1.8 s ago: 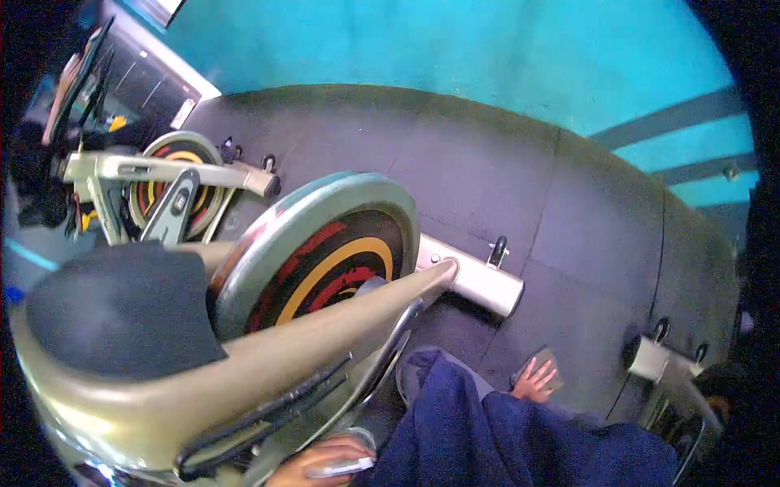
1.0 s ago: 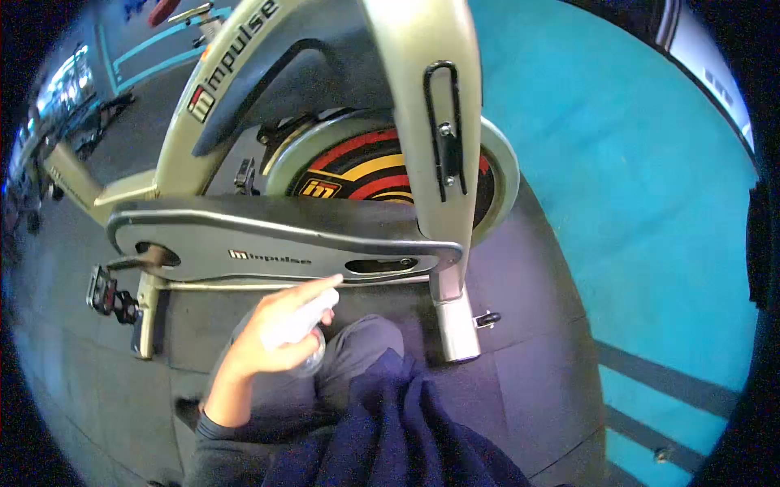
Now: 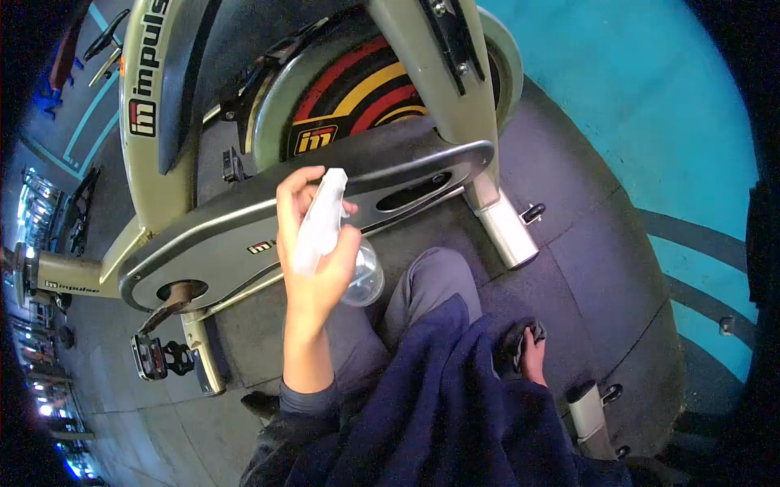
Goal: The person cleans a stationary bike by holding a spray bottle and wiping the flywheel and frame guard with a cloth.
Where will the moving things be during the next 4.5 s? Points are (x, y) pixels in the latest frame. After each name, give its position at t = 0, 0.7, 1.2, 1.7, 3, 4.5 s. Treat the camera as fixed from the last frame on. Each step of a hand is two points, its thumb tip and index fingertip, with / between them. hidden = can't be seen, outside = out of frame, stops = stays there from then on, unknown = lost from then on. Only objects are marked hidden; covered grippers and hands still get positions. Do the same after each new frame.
clear spray bottle with white nozzle: (342, 252) (323, 250) (308, 233) (303, 230) (295, 233) (302, 239)
gray cleaning cloth: (517, 346) (502, 178) (374, 102) (382, 93) (363, 113) (387, 102)
left hand: (346, 227)/(320, 170) (343, 237)/(361, 167) (327, 202)/(353, 155) (329, 206)/(356, 160) (313, 225)/(350, 178) (319, 222)/(356, 171)
right hand: (525, 330)/(533, 323) (474, 191)/(524, 145) (333, 147)/(351, 85) (351, 114)/(390, 58) (339, 143)/(359, 85) (364, 121)/(403, 71)

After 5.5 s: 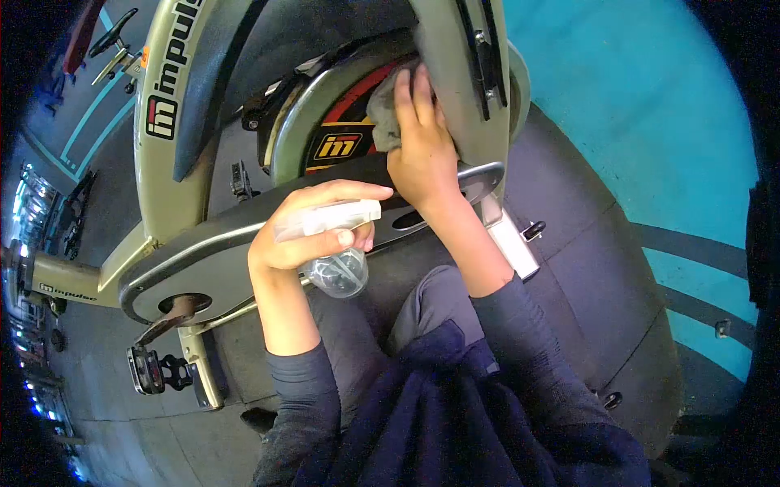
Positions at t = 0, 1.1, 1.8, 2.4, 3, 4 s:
gray cleaning cloth: (397, 110) (380, 130) (367, 144) (375, 129) (393, 110) (397, 112)
right hand: (403, 141)/(403, 76) (374, 173)/(339, 133) (389, 158)/(359, 134) (396, 154)/(377, 108) (396, 139)/(415, 87) (394, 135)/(426, 88)

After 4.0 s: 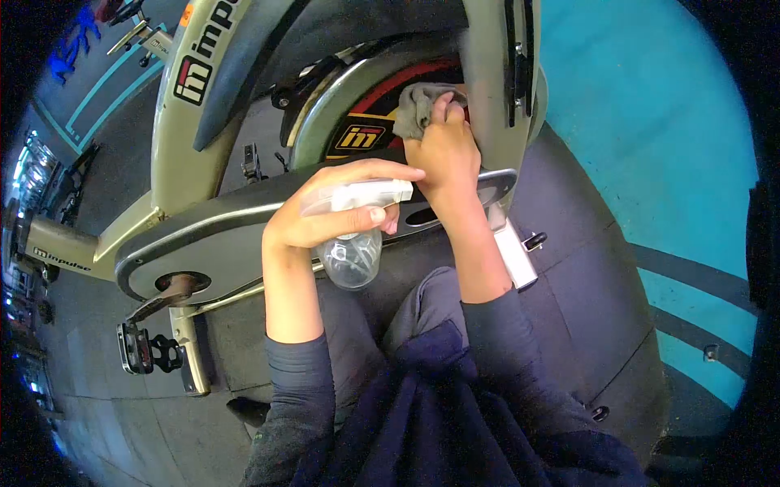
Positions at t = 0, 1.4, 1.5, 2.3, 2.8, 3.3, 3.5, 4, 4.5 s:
clear spray bottle with white nozzle: (352, 240) (351, 241) (350, 242) (349, 243) (350, 240) (341, 246) (338, 247) (319, 242) (324, 244)
gray cleaning cloth: (422, 111) (395, 138) (397, 137) (394, 132) (410, 121) (412, 125) (391, 132) (413, 122) (386, 146)
left hand: (385, 226)/(414, 177) (385, 231)/(419, 187) (384, 231)/(420, 189) (386, 231)/(419, 183) (384, 238)/(416, 190) (390, 233)/(422, 186) (398, 228)/(427, 183) (359, 221)/(390, 176) (365, 235)/(404, 186)
right hand: (417, 133)/(452, 91) (398, 174)/(401, 120) (398, 170)/(404, 114) (406, 174)/(390, 113) (414, 156)/(422, 102) (422, 161)/(427, 99) (418, 173)/(387, 115) (417, 168)/(424, 97) (414, 177)/(371, 132)

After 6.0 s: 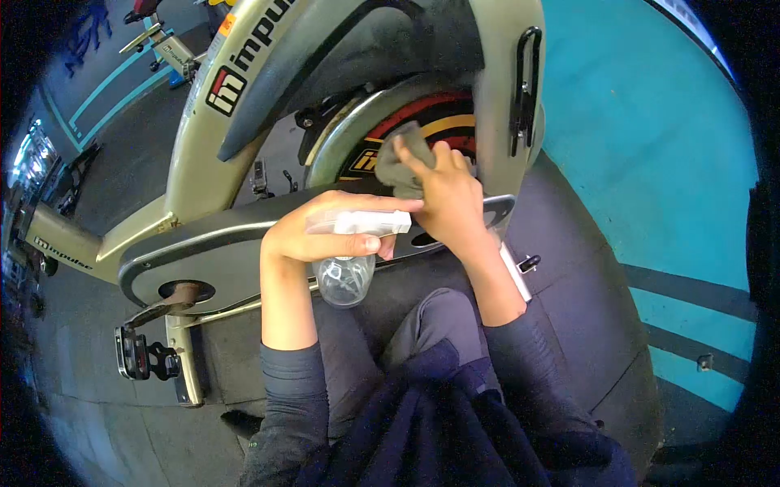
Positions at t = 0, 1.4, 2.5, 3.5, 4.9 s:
gray cleaning cloth: (402, 161) (425, 154) (363, 167) (367, 168) (398, 164)
left hand: (375, 253)/(413, 209) (372, 256)/(412, 213) (368, 263)/(414, 223) (366, 261)/(410, 222) (371, 264)/(417, 223)
right hand: (422, 195)/(409, 137) (422, 175)/(440, 139) (381, 190)/(377, 144) (379, 193)/(374, 147) (407, 181)/(407, 142)

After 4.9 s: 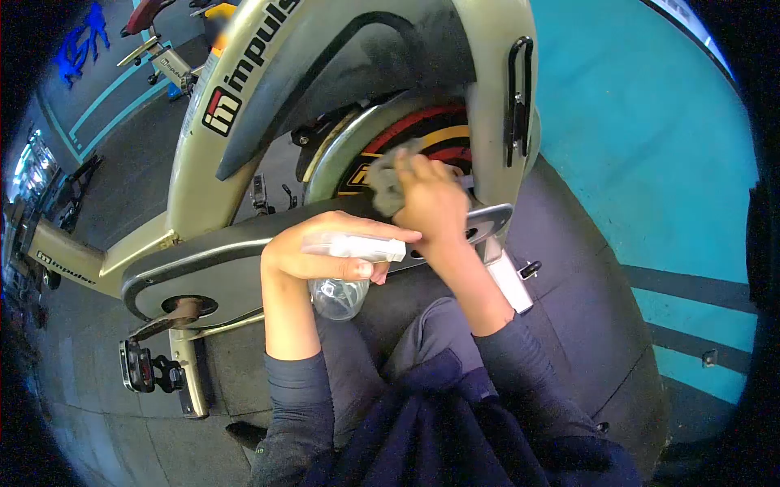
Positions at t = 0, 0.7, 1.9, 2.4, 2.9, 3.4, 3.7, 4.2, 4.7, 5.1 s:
gray cleaning cloth: (395, 178) (421, 164) (386, 173) (428, 135) (375, 172) (436, 128) (390, 165) (424, 128) (363, 177) (403, 165)
right hand: (404, 195)/(403, 155) (425, 185)/(441, 146) (393, 189)/(414, 143) (416, 160)/(442, 120) (379, 201)/(397, 146) (422, 149)/(459, 121) (395, 192)/(416, 134) (409, 150)/(451, 106) (371, 208)/(386, 144) (408, 191)/(424, 141)

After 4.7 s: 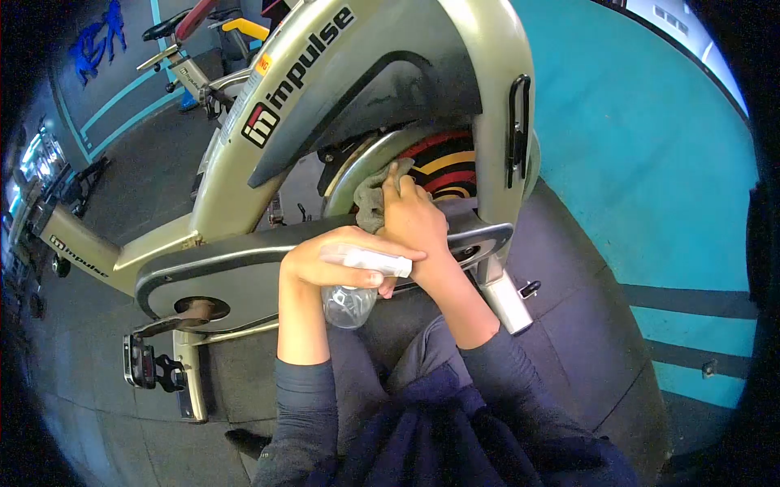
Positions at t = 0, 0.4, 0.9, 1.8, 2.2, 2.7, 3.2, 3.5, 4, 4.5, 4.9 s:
gray cleaning cloth: (378, 195) (414, 185) (431, 180) (432, 178) (425, 186) (417, 184) (427, 182) (379, 199) (428, 189) (486, 212) (530, 240)
right hand: (384, 223)/(400, 166) (418, 209)/(434, 164) (435, 197)/(453, 177) (431, 191)/(450, 185) (430, 205)/(444, 194) (419, 199)/(434, 184) (429, 199)/(444, 194) (382, 223)/(397, 212) (429, 204)/(443, 202) (477, 219)/(491, 186) (562, 233)/(543, 208)

